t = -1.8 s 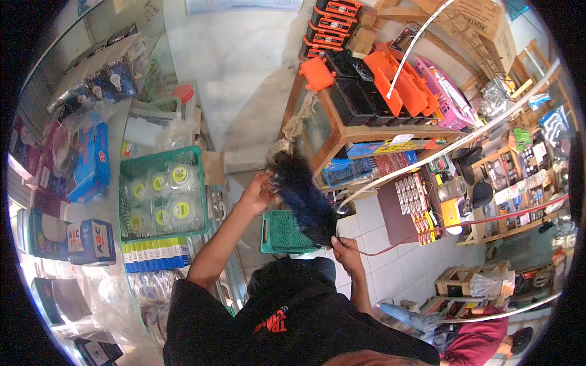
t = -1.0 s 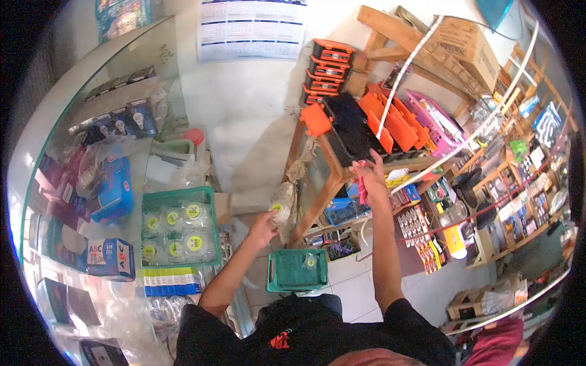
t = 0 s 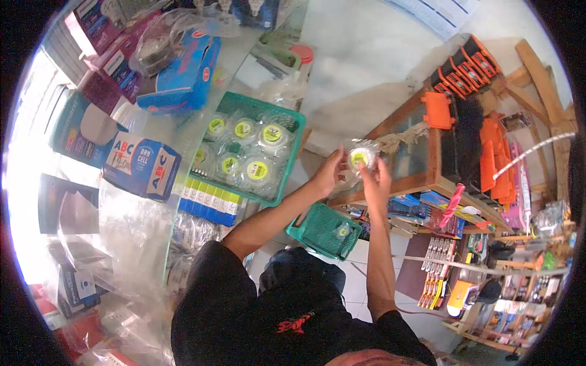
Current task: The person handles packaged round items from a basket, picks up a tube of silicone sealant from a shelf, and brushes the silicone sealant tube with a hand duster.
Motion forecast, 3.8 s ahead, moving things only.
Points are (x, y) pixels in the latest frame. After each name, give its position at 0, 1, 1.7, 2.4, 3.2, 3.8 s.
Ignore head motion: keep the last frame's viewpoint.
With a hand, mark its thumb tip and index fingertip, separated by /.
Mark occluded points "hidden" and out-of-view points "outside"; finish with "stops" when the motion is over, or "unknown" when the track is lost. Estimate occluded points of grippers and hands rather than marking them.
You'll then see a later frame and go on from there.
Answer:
wrapped clear tape roll with yellow label: (361, 159) (223, 163) stops
wrapped clear tape roll with yellow label: (343, 231) (343, 231) (343, 231) (343, 231) (324, 219) (328, 223)
left hand: (341, 147)/(348, 156) (354, 188)/(351, 183) (348, 189)/(341, 188) (339, 209)/(328, 203) (318, 209)/(313, 197) (314, 206)/(310, 193)
right hand: (362, 164)/(369, 153) (217, 165)/(217, 152) (349, 135)/(349, 124) (338, 226)/(347, 226) (320, 220)/(332, 219) (321, 223)/(331, 222)

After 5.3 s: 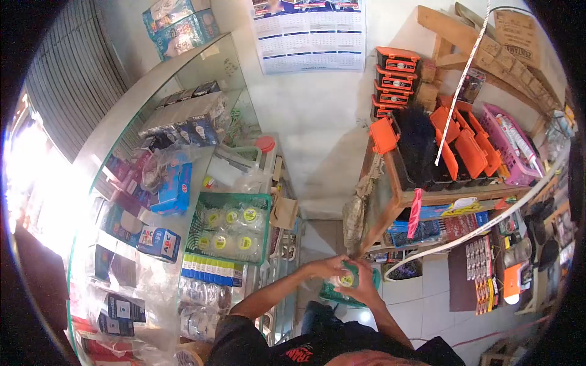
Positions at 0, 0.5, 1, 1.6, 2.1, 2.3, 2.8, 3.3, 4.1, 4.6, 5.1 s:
wrapped clear tape roll with yellow label: (346, 278) (341, 276) (349, 270) (347, 271) (351, 269) (351, 272) (350, 277) (351, 277) (347, 241) (336, 243) (334, 241)
left hand: (349, 272)/(352, 264) (343, 268)/(347, 259) (345, 259)/(345, 268) (343, 258)/(338, 266) (344, 257)/(342, 263) (344, 257)/(339, 264) (346, 266)/(341, 271) (349, 265)/(342, 270) (335, 237)/(349, 241) (336, 237)/(345, 237) (329, 229)/(343, 232)
right hand: (339, 288)/(354, 259) (352, 276)/(346, 276) (361, 271)/(356, 272) (359, 271)/(353, 273) (363, 271)/(357, 276) (365, 274)/(359, 279) (360, 276)/(355, 277) (361, 276)/(355, 278) (360, 254)/(352, 253) (421, 224)/(409, 216) (415, 218)/(414, 212)

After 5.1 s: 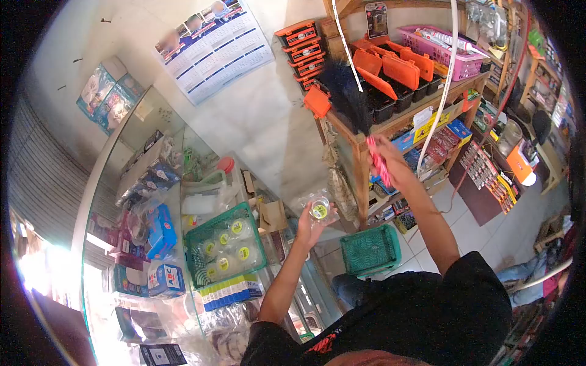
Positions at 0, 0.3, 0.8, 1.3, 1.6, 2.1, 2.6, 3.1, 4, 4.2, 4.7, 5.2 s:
dark feather duster with pink handle: (353, 105) (362, 163) (359, 199) (352, 213) (358, 178) (352, 182) (349, 179) (376, 241) (360, 236) (357, 237) (354, 243) (360, 228)
wrapped clear tape roll with yellow label: (320, 210) (318, 209) (316, 210) (318, 218) (340, 235) (344, 241) (343, 231) (341, 227) hidden hidden hidden (336, 234)
left hand: (309, 203)/(324, 200) (306, 201)/(322, 196) (303, 201)/(318, 196) (303, 203)/(319, 200) (342, 234)/(350, 228) (349, 243)/(356, 232) (347, 231)/(351, 224) (345, 226)/(350, 219) (333, 232)/(336, 231) (332, 239)/(336, 235) (329, 242)/(332, 232) (339, 231)/(341, 227)
right hand: (374, 147)/(370, 143) (382, 210)/(384, 214) (388, 236)/(393, 248) (384, 240)/(386, 240) (372, 224)/(374, 213) (360, 229)/(364, 219) (375, 217)/(374, 216) (398, 245)/(407, 246) (395, 249)/(404, 257) (392, 251)/(403, 260) (390, 254)/(400, 264) (393, 244)/(400, 255)

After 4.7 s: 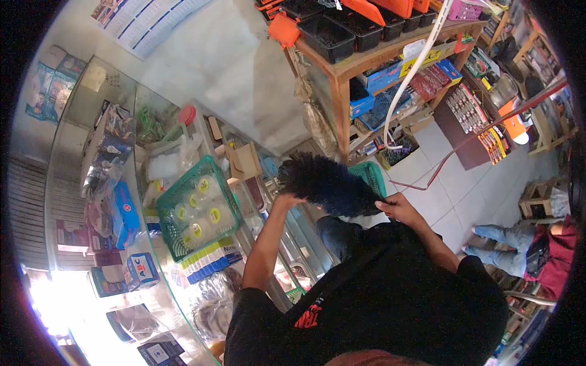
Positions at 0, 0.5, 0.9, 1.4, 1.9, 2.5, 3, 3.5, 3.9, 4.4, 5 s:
dark feather duster with pink handle: (337, 189) (342, 172) (344, 167) (344, 170) (343, 167) (347, 169) (345, 172) (344, 170) (338, 177) (338, 178) (309, 100)
wrapped clear tape roll with yellow label: hidden (315, 182) (314, 178) hidden hidden (308, 175) (306, 177) (290, 161) (278, 149) (281, 151) (287, 154)
left hand: (308, 190)/(311, 179) (318, 179)/(320, 173) (318, 174)/(319, 164) (316, 170)/(316, 162) (313, 168)/(313, 158) (309, 171)/(312, 160) (307, 169)/(310, 158) (299, 168)/(300, 157) (280, 150)/(288, 144) (280, 147)/(293, 141) (284, 153)/(290, 144)
right hand: (378, 203)/(389, 215) (382, 193)/(389, 205) (383, 190)/(391, 202) (382, 193)/(386, 200) (381, 192)/(387, 200) (384, 194)/(388, 198) (384, 196)/(388, 203) (383, 194)/(389, 202) (380, 198)/(386, 203) (380, 199)/(386, 207) (320, 169)/(327, 153)

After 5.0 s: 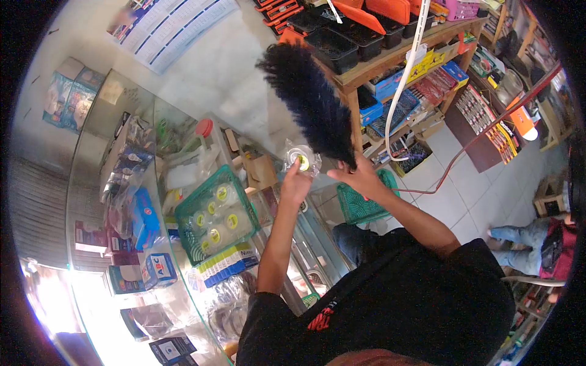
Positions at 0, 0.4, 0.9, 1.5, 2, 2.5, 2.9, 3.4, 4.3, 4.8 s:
dark feather duster with pink handle: (319, 110) (320, 111) (329, 112) (319, 121) (319, 172) (336, 145) (344, 114) (337, 107) (334, 133) (351, 107)
wrapped clear tape roll with yellow label: (300, 161) (310, 164) (317, 168) (300, 163) (306, 162) (312, 162) (321, 161) (319, 162) (317, 161) (334, 174)
left hand: (297, 160)/(304, 152) (304, 161)/(310, 155) (313, 164)/(314, 155) (287, 159)/(302, 153) (300, 161)/(308, 152) (303, 165)/(296, 158) (316, 164)/(311, 151) (317, 165)/(315, 150) (305, 168)/(316, 155) (332, 182)/(330, 161)
right hand: (332, 173)/(338, 159) (324, 170)/(330, 156) (330, 166)/(342, 163) (357, 165)/(359, 174) (367, 184)/(375, 189) (379, 172)/(384, 185) (353, 175)/(359, 161) (341, 170)/(354, 145) (378, 168)/(383, 176) (368, 167)/(373, 151)

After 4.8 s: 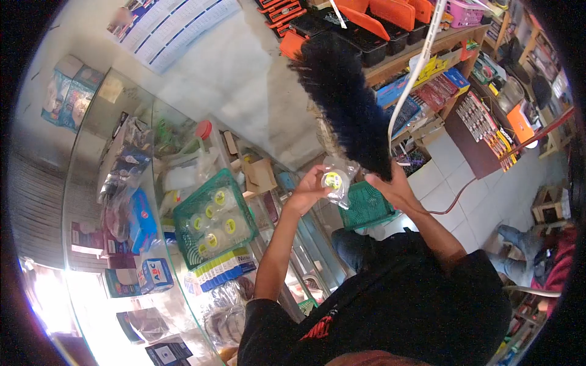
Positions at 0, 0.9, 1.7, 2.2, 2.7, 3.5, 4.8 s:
dark feather duster with pink handle: (353, 114) (334, 123) (323, 143) (332, 183) (331, 188) (352, 182) (330, 109)
wrapped clear tape roll with yellow label: (333, 181) (337, 195) (346, 209) hidden hidden hidden (306, 164)
left hand: (331, 190)/(330, 169) (335, 200)/(337, 177) (339, 214)/(349, 193) (295, 170)/(306, 161) (296, 171)/(305, 160) (289, 163)/(307, 153) (314, 168)/(311, 156)
right hand: (369, 176)/(373, 159) (362, 181)/(361, 174) (360, 188)/(363, 169) (382, 198)/(387, 195) (381, 201)/(386, 195) (394, 201)/(403, 202) (327, 172)/(334, 163)

